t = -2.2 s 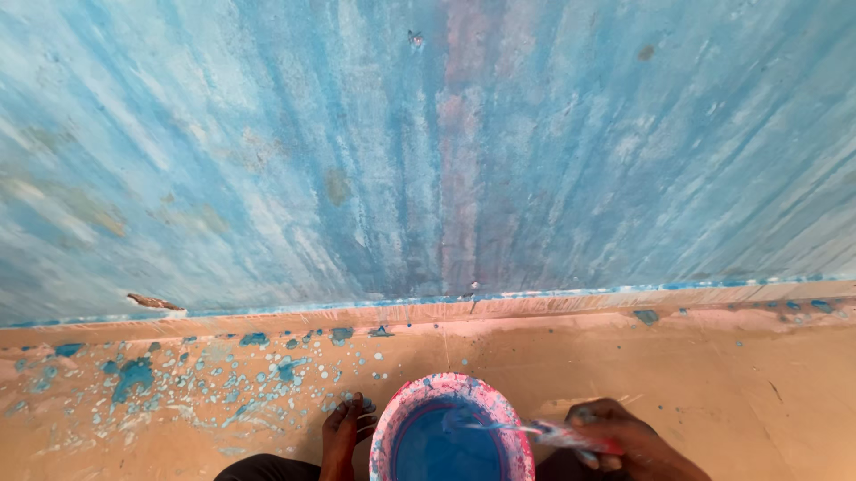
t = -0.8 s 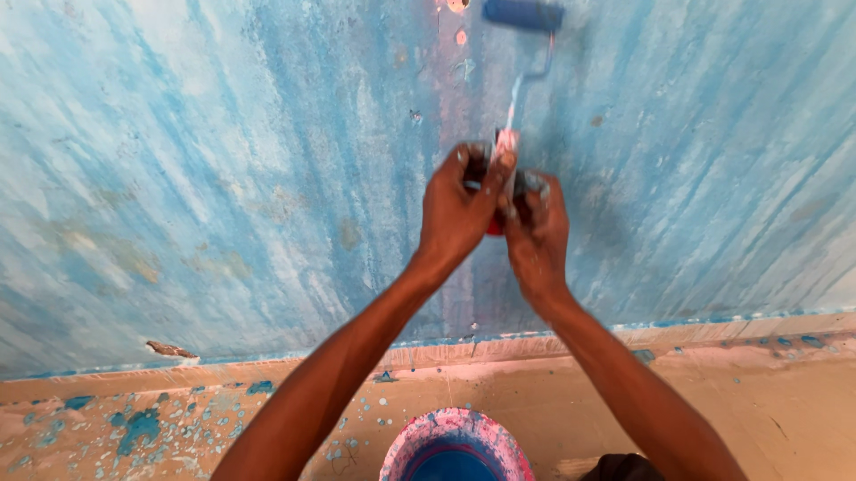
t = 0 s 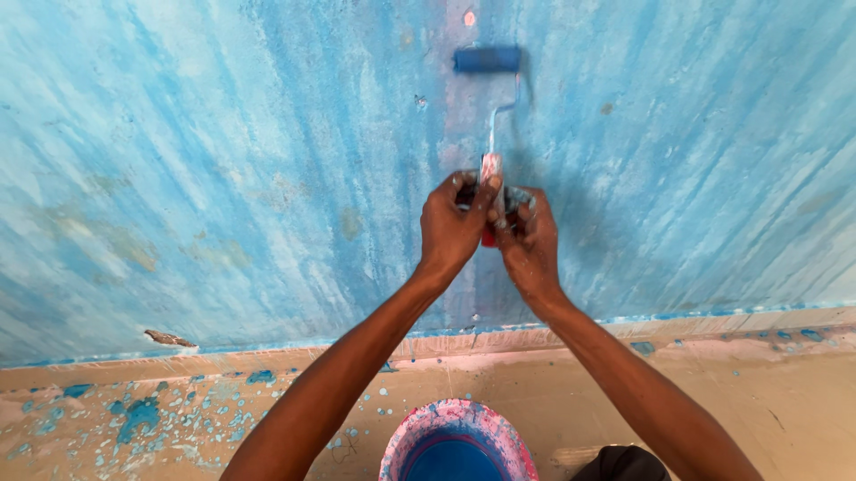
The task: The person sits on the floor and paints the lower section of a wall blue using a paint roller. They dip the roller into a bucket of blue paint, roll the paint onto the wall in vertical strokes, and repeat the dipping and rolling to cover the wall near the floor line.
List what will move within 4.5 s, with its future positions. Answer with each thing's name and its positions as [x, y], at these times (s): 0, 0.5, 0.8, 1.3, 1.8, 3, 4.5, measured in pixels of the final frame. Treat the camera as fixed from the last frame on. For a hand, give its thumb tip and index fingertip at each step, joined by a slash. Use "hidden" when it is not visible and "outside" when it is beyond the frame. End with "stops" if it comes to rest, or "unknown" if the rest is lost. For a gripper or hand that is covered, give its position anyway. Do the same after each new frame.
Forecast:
small blue paint roller with red handle: [491, 152] [489, 120] [482, 136] [472, 157] [468, 131] [469, 164] [498, 153]
left hand: [496, 178]/[491, 189] [496, 148]/[491, 164] [482, 168]/[481, 175] [476, 184]/[474, 193] [468, 164]/[469, 174] [472, 195]/[463, 196] [498, 186]/[486, 193]
right hand: [489, 206]/[502, 188] [492, 185]/[506, 163] [486, 204]/[496, 178] [475, 214]/[486, 193] [479, 198]/[488, 172] [474, 234]/[484, 204] [495, 239]/[509, 200]

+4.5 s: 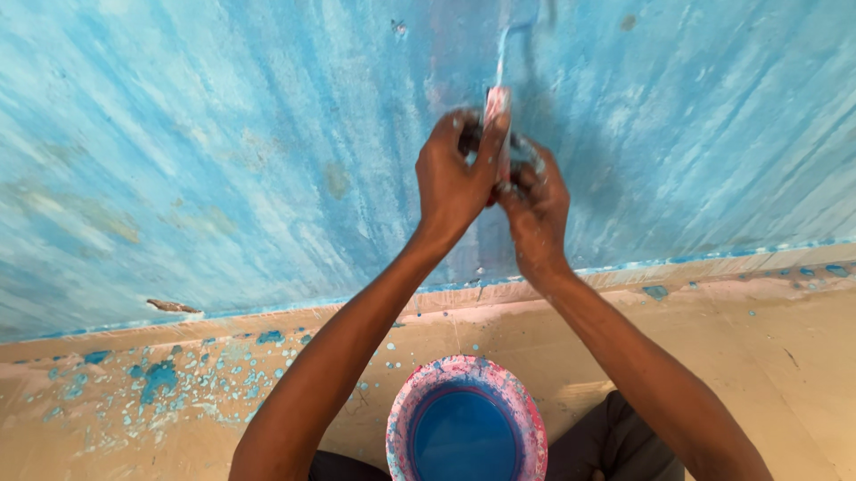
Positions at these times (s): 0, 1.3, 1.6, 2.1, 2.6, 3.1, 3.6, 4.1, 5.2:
small blue paint roller with red handle: [499, 88] [461, 158] [463, 216] [458, 169] [475, 229] [476, 224] [469, 223] [467, 277] [463, 294]
left hand: [501, 128]/[487, 136] [464, 192]/[459, 194] [469, 237]/[466, 239] [463, 205]/[462, 205] [480, 250]/[474, 253] [481, 242]/[473, 243] [471, 248]/[467, 247] [472, 296]/[471, 295] [466, 313]/[455, 317]
right hand: [498, 187]/[513, 143] [470, 240]/[483, 201] [472, 283]/[483, 242] [471, 248]/[483, 210] [480, 296]/[494, 258] [481, 288]/[493, 246] [476, 293]/[486, 256] [473, 328]/[484, 298] [464, 335]/[467, 314]

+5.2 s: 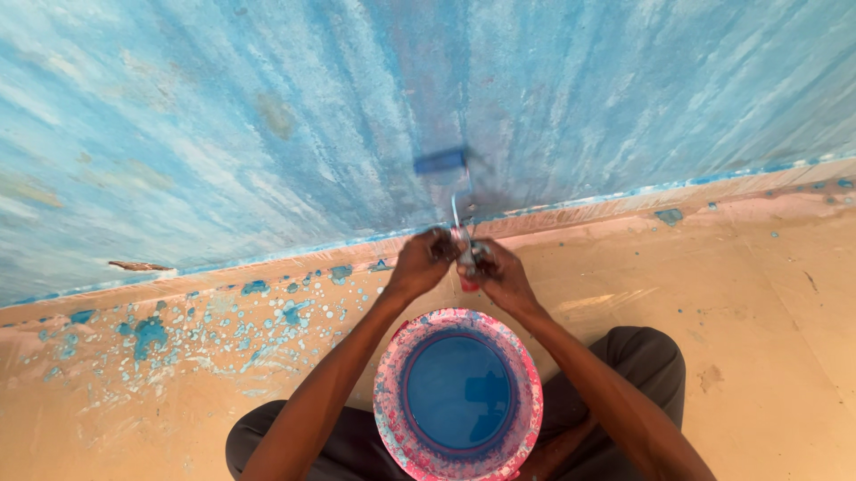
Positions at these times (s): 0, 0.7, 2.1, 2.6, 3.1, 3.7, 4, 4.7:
small blue paint roller with red handle: [457, 227] [452, 246] [459, 268] [460, 282] [444, 225] [467, 221] [470, 215] [484, 219]
left hand: [461, 247]/[450, 250] [458, 264]/[447, 268] [461, 285]/[453, 290] [466, 295]/[459, 299] [439, 245]/[440, 238] [465, 238]/[467, 230] [471, 231]/[473, 222] [485, 232]/[476, 233]
right hand: [459, 270]/[462, 247] [455, 285]/[459, 266] [462, 305]/[466, 293] [465, 314]/[472, 303] [450, 265]/[457, 243] [468, 261]/[471, 237] [471, 254]/[479, 230] [487, 252]/[494, 234]

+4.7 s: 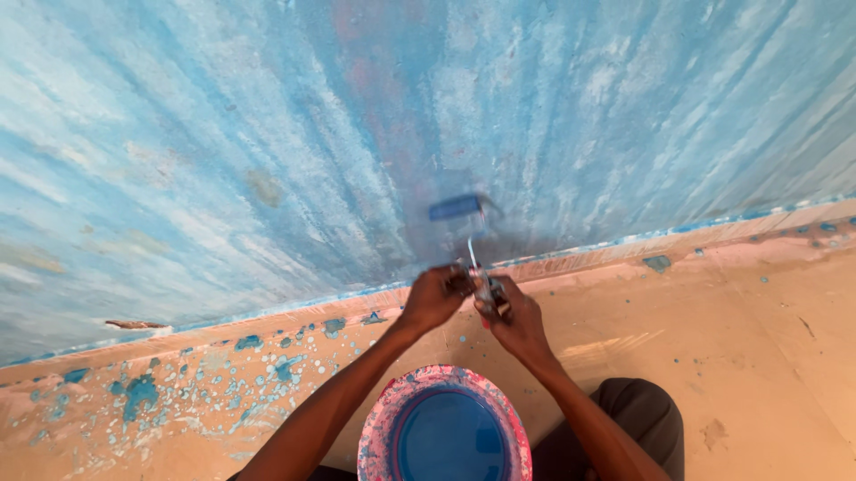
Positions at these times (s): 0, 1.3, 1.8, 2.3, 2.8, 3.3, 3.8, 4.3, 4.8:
small blue paint roller with red handle: [476, 269] [485, 272] [494, 314] [497, 307] [500, 251] [496, 230] [497, 220] [491, 236] [495, 232]
left hand: [477, 282]/[469, 282] [359, 412]/[377, 410] [370, 408]/[379, 407] [372, 404]/[379, 404] [374, 401]/[384, 399] [375, 397]/[387, 397] stops
right hand: [480, 302]/[486, 284] [484, 309]/[496, 291] [497, 346]/[510, 339] [499, 337]/[512, 327] [500, 290]/[510, 267] [496, 273]/[508, 257] [489, 268]/[499, 253] [480, 280]/[487, 263] [485, 279]/[493, 259]

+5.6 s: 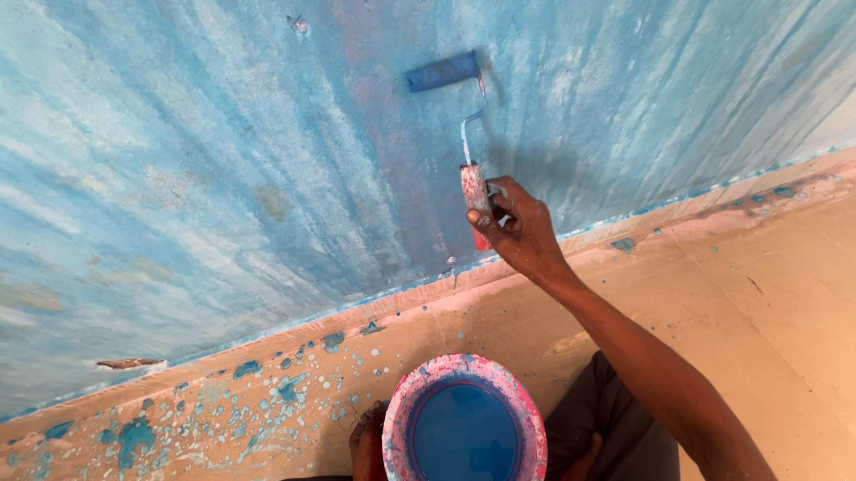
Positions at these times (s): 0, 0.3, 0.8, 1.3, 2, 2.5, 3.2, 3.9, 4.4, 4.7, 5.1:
small blue paint roller with red handle: [468, 164] [470, 209] [473, 205] [509, 294] [513, 341] [524, 347] [563, 301] [597, 283] [595, 266] [582, 269] [608, 262]
pink bucket of blue paint: [464, 426] [464, 426] [464, 426] [464, 426] [454, 428] [448, 425] [492, 370] [506, 354] [515, 353] [517, 355] [512, 368]
left hand: [376, 405]/[384, 406] [377, 404]/[386, 405] [376, 402]/[389, 401] [375, 403]/[391, 397] [387, 407]/[402, 401] [393, 405]/[406, 398] [424, 363]/[433, 352] [405, 403]/[413, 400] [447, 384]/[464, 395] [440, 382]/[463, 393] [425, 380]/[456, 383]
right hand: [473, 216]/[484, 198] [466, 254]/[474, 232] [471, 251]/[476, 236] [520, 327]/[524, 330] [522, 372]/[514, 374] [523, 381]/[519, 381] [560, 325]/[553, 324] [601, 325]/[598, 309] [595, 295]/[588, 292] [585, 294]/[581, 292] [613, 298]/[610, 285]

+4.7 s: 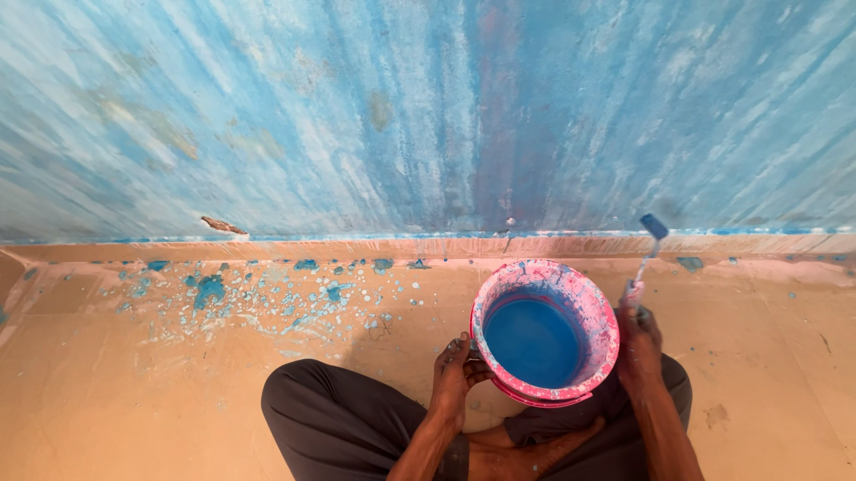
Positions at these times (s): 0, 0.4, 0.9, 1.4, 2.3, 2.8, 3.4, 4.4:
small blue paint roller with red handle: [637, 281] [667, 277] [582, 298] [482, 318] [477, 295] [519, 309] [512, 323] [504, 337]
pink bucket of blue paint: [543, 334] [536, 337] [452, 341] [424, 329] [414, 338] stops
left hand: [464, 332]/[481, 350] [451, 325]/[478, 338] [372, 320]/[396, 334] [355, 300]/[356, 310] [323, 418]/[331, 413] [358, 389]/[374, 388] [353, 380]/[373, 378] [357, 342]/[368, 353]
right hand: [631, 305]/[627, 303] [659, 313]/[661, 300] [598, 334]/[586, 320] [512, 328]/[516, 309] [502, 300]/[529, 293] [559, 319]/[555, 326] [544, 328]/[544, 337] [537, 351]/[532, 361]

